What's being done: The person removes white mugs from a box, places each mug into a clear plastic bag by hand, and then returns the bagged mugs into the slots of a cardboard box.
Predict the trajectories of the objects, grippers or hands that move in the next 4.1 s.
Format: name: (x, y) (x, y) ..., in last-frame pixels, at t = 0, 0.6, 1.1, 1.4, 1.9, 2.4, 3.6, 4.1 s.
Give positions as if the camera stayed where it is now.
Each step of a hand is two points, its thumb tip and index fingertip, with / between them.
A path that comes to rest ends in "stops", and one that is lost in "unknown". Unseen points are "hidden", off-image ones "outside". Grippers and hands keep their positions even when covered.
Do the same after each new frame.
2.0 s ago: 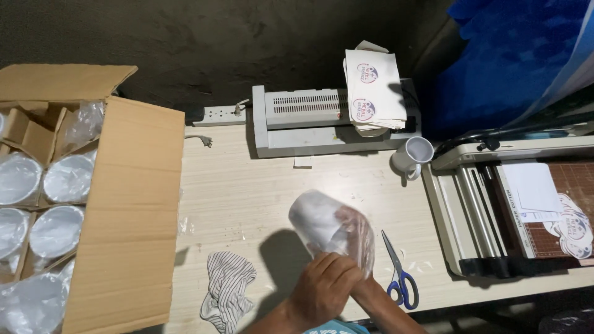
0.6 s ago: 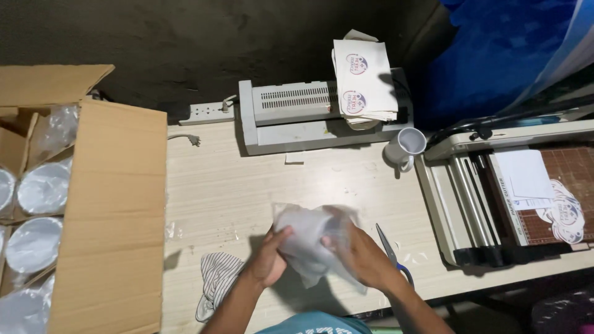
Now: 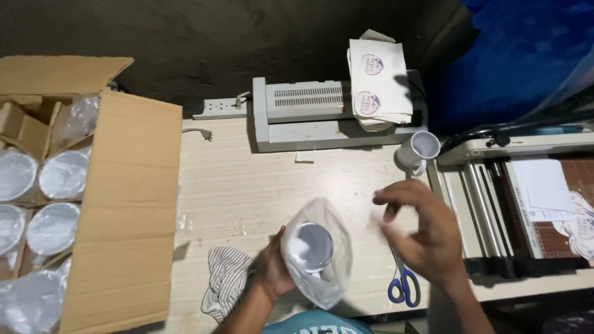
white mug: (309, 247) (315, 251) (299, 280) (254, 293) (140, 311) outside (42, 119) (42, 119)
clear plastic bag: (317, 252) (328, 247) (301, 291) (252, 294) (138, 326) outside (44, 122) (44, 122)
clear plastic bag: (80, 119) (80, 119) (80, 119) (80, 119) (80, 119) hidden (81, 123) (109, 214)
left hand: (281, 227)/(313, 228) (288, 235)/(317, 231) (268, 262)/(307, 256) (219, 296)/(247, 260) outside outside outside (109, 217)/(103, 199)
right hand: (368, 234)/(365, 204) (349, 276)/(352, 212) (311, 277)/(315, 266) outside/(248, 312) (171, 298)/(166, 245) outside/(34, 107) (110, 107)/(117, 98) (180, 192)/(183, 184)

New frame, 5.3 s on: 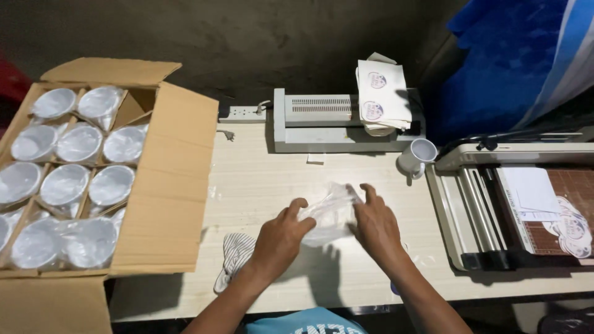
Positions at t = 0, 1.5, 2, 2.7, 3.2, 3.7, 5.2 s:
white mug: (418, 157) (388, 184) (335, 219) (349, 197) (342, 205) (319, 216) (322, 221)
clear plastic bag: (329, 215) (325, 208) (326, 190) (342, 192) (351, 222) (318, 220) (336, 231)
left hand: (293, 225)/(307, 223) (303, 217)/(303, 193) (319, 227)/(323, 197) (347, 242)/(354, 231) (323, 193)/(313, 174) (299, 200)/(320, 207) (299, 202)/(319, 201)
right hand: (350, 226)/(355, 199) (402, 190)/(399, 189) (331, 243)/(330, 233) (354, 218)/(353, 204) (348, 226)/(354, 201) (327, 229)/(329, 213) (326, 255)/(324, 248)

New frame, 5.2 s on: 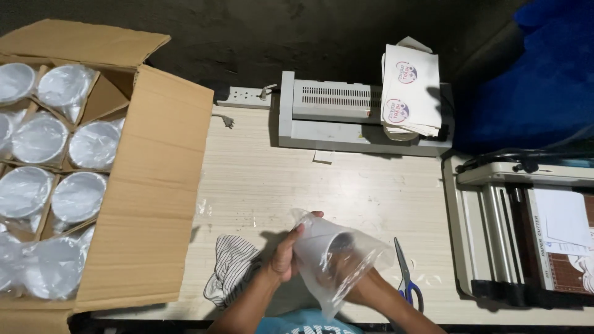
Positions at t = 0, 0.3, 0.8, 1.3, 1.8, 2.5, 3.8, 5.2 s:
white mug: (323, 245) (326, 244) (311, 238) (310, 242) (322, 248) (323, 255) (318, 257) (82, 225)
clear plastic bag: (338, 260) (333, 255) (310, 247) (316, 247) (320, 250) (322, 250) (315, 261) (87, 255)
left hand: (299, 225)/(321, 217) (293, 215)/(326, 220) (287, 217)/(311, 221) (288, 220)/(310, 221) (301, 228)/(323, 229) (303, 230)/(330, 241) (287, 238)/(314, 231) (29, 246)/(66, 182)
right hand: (324, 280)/(323, 271) (320, 281)/(322, 273) (336, 283)/(325, 263) (340, 272)/(341, 263) (329, 242)/(324, 233) (323, 247)/(324, 237) (339, 275)/(331, 265) (109, 254)/(114, 199)

